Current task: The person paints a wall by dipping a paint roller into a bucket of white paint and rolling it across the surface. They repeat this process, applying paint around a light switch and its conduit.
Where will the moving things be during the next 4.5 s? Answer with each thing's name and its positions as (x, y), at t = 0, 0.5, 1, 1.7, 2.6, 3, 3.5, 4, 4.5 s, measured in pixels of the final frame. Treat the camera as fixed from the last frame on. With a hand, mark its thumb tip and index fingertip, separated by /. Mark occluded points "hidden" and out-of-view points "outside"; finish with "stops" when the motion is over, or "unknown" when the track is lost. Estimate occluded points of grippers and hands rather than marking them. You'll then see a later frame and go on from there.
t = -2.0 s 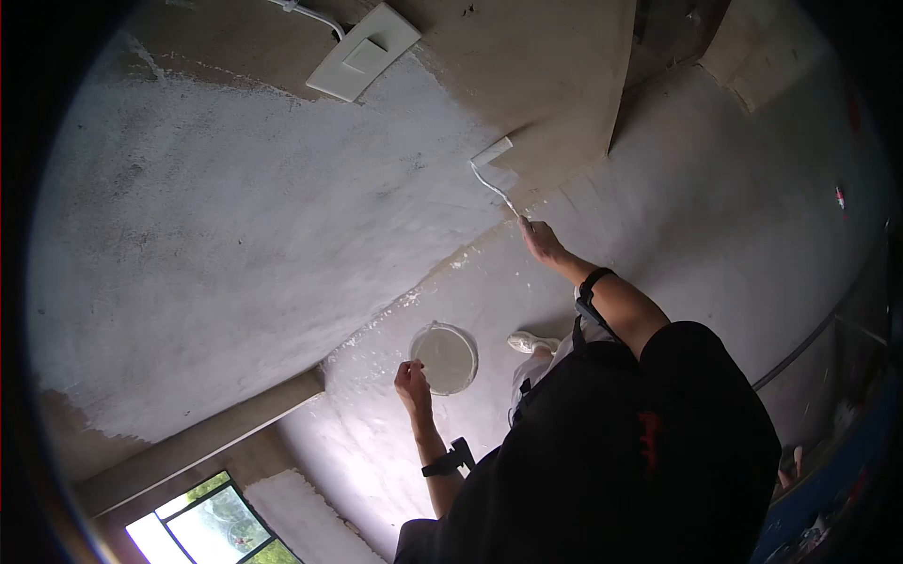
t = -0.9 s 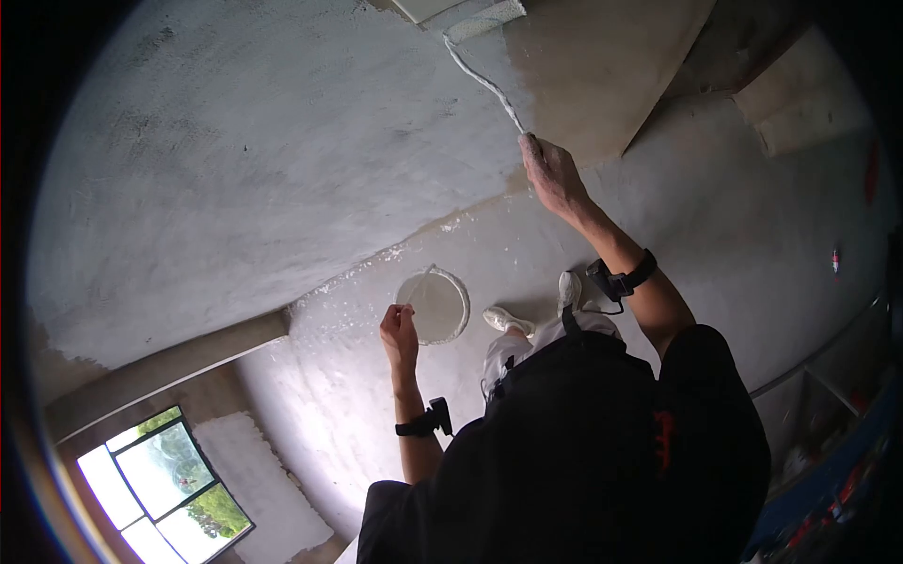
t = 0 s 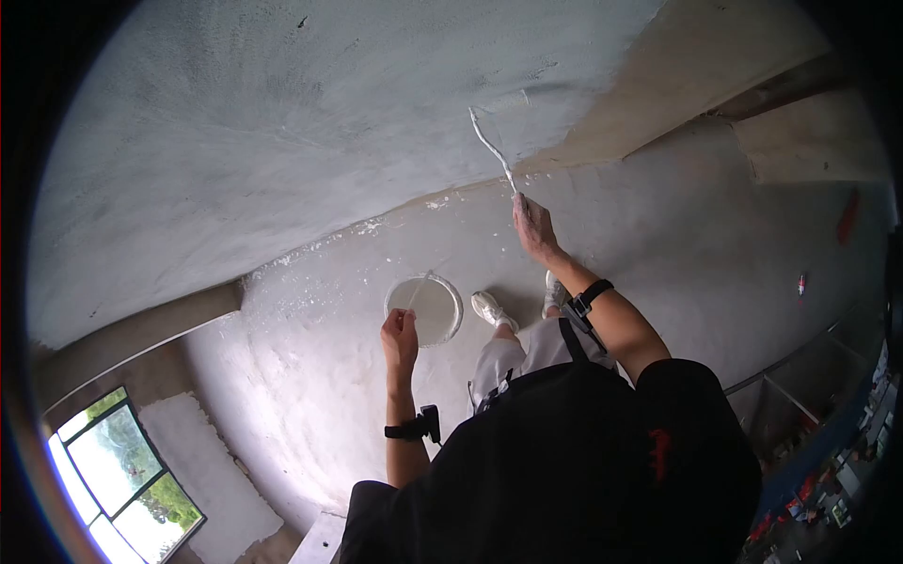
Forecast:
small paint roller: (495, 152) (491, 172) (498, 182) (525, 149) (526, 184) (550, 154) (570, 151) (571, 162) (595, 93)
white paint bucket: (423, 310) (405, 301) (414, 301) (421, 290) (438, 286) (436, 280) (439, 271) (449, 277) (441, 265)
left hand: (409, 311)/(411, 319) (400, 311)/(401, 321) (406, 315)/(407, 322) (416, 306)/(417, 313) (434, 302)/(435, 308) (434, 293)/(434, 299) (436, 286)/(437, 292) (446, 286)/(446, 294) (440, 277)/(438, 286)
right hand: (517, 196)/(519, 214) (504, 203)/(503, 224) (508, 203)/(509, 222) (536, 180)/(533, 203) (534, 192)/(536, 210) (563, 178)/(562, 205) (583, 177)/(581, 204) (581, 183)/(580, 206) (612, 142)/(603, 168)

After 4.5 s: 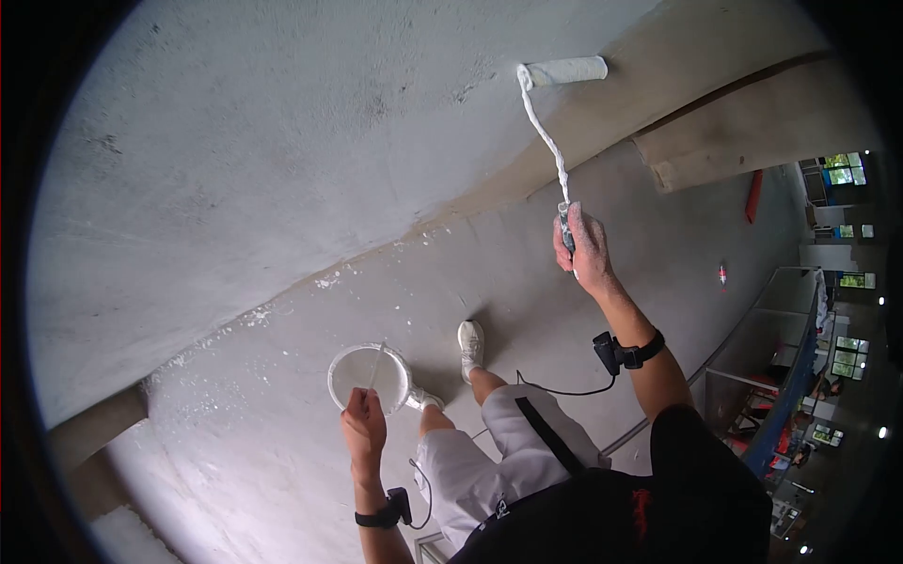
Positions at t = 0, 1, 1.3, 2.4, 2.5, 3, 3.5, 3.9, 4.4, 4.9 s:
small paint roller: (552, 145) (588, 188) (631, 278) (454, 403) (447, 401) (447, 403) (453, 444) (511, 435) (575, 193) (654, 86)
white paint bucket: (368, 378) (414, 440) (407, 428) (419, 422) (409, 419) (407, 421) (419, 405) (398, 410) (392, 405) (382, 401)
left hand: (370, 393)/(371, 403) (389, 433)/(379, 434) (390, 429)/(380, 430) (395, 412)/(387, 419) (392, 408)/(386, 410) (389, 406)/(389, 410) (368, 389)/(371, 393) (358, 391)/(368, 399) (351, 394)/(361, 402) (343, 397)/(353, 402)
right hand: (575, 207)/(561, 237) (618, 262)/(609, 283) (660, 329)/(663, 318) (487, 409)/(492, 394) (484, 410)/(490, 394) (479, 399)/(486, 400) (534, 437)/(516, 412) (584, 441)/(574, 413) (623, 305)/(629, 284) (678, 242)/(679, 220)

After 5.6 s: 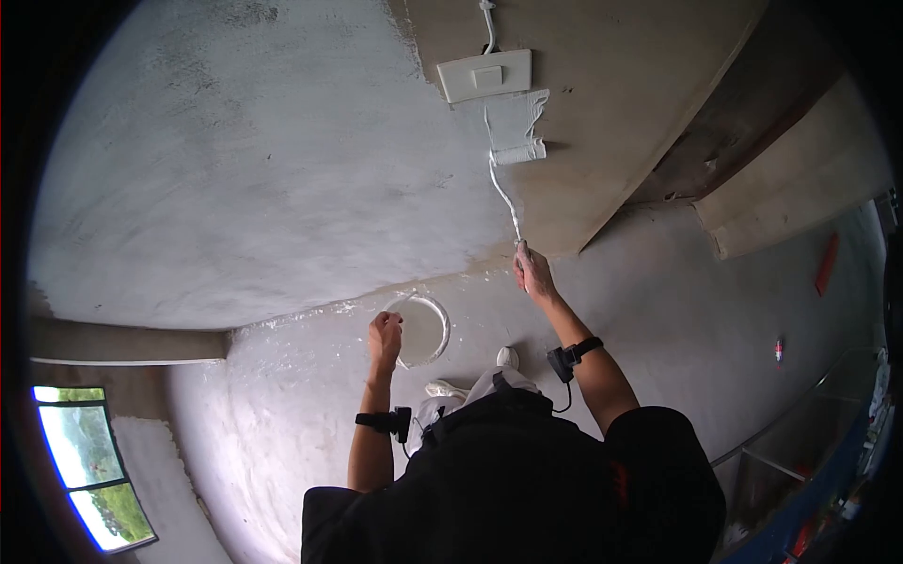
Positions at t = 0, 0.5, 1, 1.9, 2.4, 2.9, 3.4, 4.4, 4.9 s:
small paint roller: (501, 192) (508, 164) (525, 197) (479, 178) (469, 181) (472, 204) (476, 192) (535, 190) (520, 184)
white paint bucket: (416, 330) (410, 329) (412, 329) (413, 327) (409, 326) (410, 326) (390, 340) (367, 365) (396, 361)
left hand: (395, 314)/(399, 322) (390, 316)/(395, 324) (389, 315)/(394, 323) (391, 314)/(396, 323) (390, 314)/(394, 322) (389, 314)/(395, 323) (372, 342)/(378, 351) (357, 360)/(358, 367) (378, 355)/(378, 363)
right hand: (521, 242)/(518, 267) (528, 218)/(521, 242) (538, 248)/(533, 266) (511, 234)/(510, 256) (493, 238)/(486, 263) (491, 252)/(488, 278) (491, 234)/(487, 258) (541, 222)/(536, 242) (534, 218)/(531, 239)

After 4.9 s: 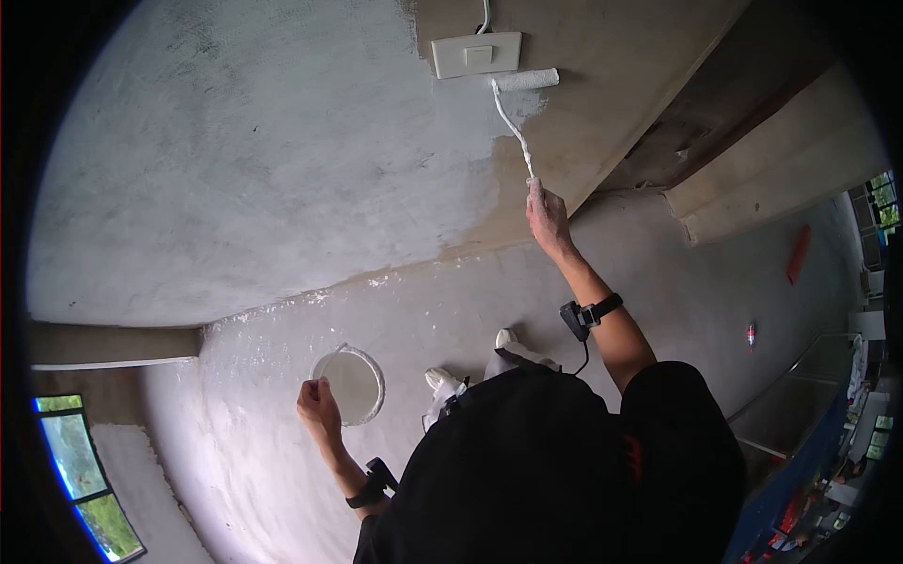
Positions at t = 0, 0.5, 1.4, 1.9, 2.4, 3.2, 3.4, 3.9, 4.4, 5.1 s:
small paint roller: (515, 131) (489, 137) (475, 191) (475, 206) (440, 142) (466, 179) (467, 192) (484, 150) (488, 203) (470, 164)
white paint bucket: (347, 385) (374, 379) (375, 362) (367, 365) (374, 364) (370, 364) stops
left hand: (321, 379)/(324, 388) (341, 373)/(343, 383) (339, 362)/(344, 373) (335, 366)/(340, 375) (335, 361)/(341, 372) (337, 363)/(340, 371) (334, 364)/(339, 372) stops
right hand: (536, 180)/(532, 211) (512, 187)/(512, 212) (492, 234)/(491, 263) (489, 239)/(488, 263) (469, 188)/(470, 206) (486, 222)/(487, 238) (485, 229)/(483, 251) (497, 200)/(499, 216) (494, 252)/(503, 262) (474, 234)/(480, 235)

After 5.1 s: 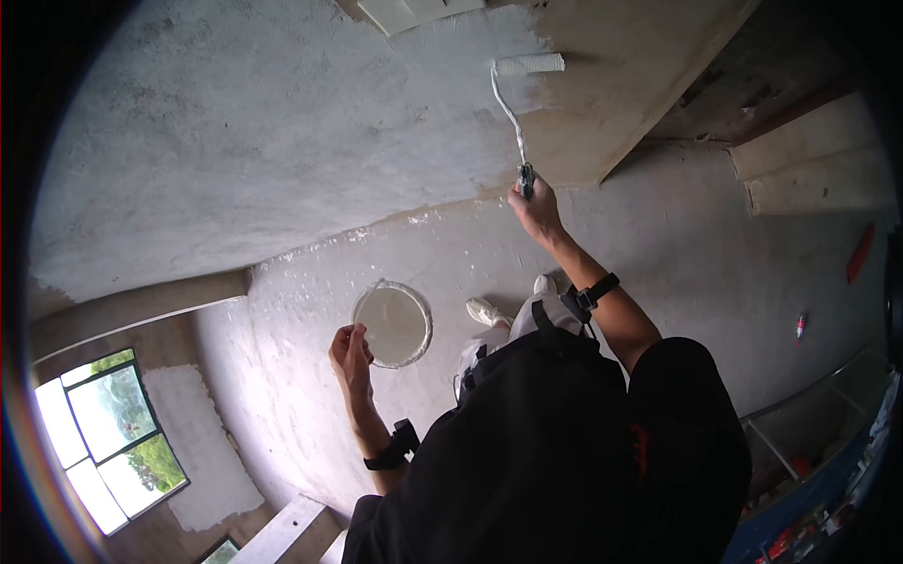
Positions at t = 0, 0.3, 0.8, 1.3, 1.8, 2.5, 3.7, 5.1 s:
small paint roller: (511, 116) (508, 114) (507, 114) (503, 120) (500, 123) (501, 125) (439, 85) (494, 102)
right hand: (514, 192)/(520, 193) (512, 194)/(512, 180) (513, 199)/(507, 185) (509, 197)/(510, 190) (506, 195)/(511, 194) (519, 169)/(518, 191) (467, 137)/(474, 160) (517, 157)/(519, 189)

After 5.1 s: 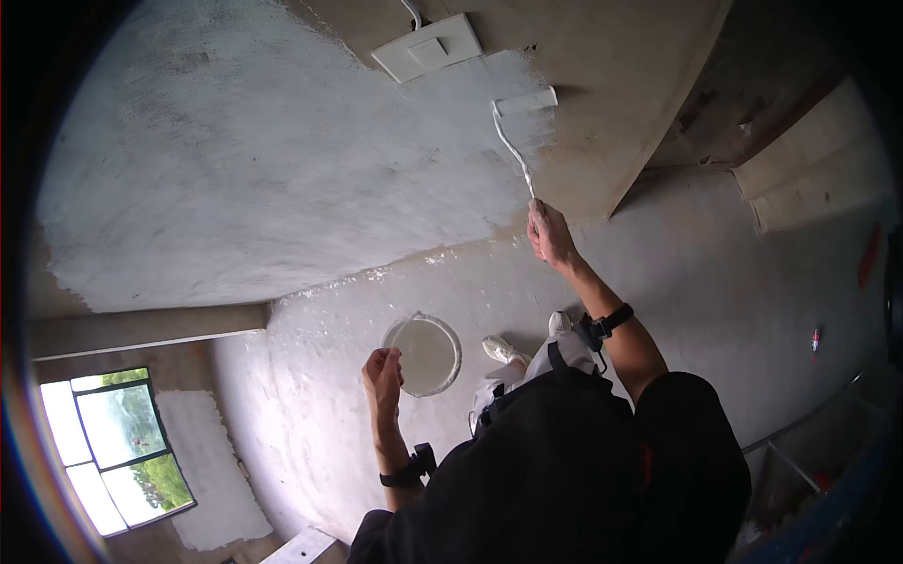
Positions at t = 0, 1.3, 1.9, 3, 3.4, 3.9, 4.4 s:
small paint roller: (514, 151) (467, 368) (481, 346) (476, 344) (475, 343) (473, 351) (476, 342)
white paint bucket: (422, 354) (436, 338) (445, 334) (449, 334) (452, 335) (463, 337) (455, 334)
left hand: (395, 349)/(399, 355) (416, 334)/(422, 341) (426, 329)/(430, 334) (435, 326)/(438, 334) (437, 328)/(440, 333) stops
right hand: (535, 199)/(537, 228) (524, 372)/(540, 365) (508, 357)/(504, 341) (513, 349)/(501, 339) (500, 348)/(494, 345) (498, 357)/(495, 353) (500, 349)/(497, 345)

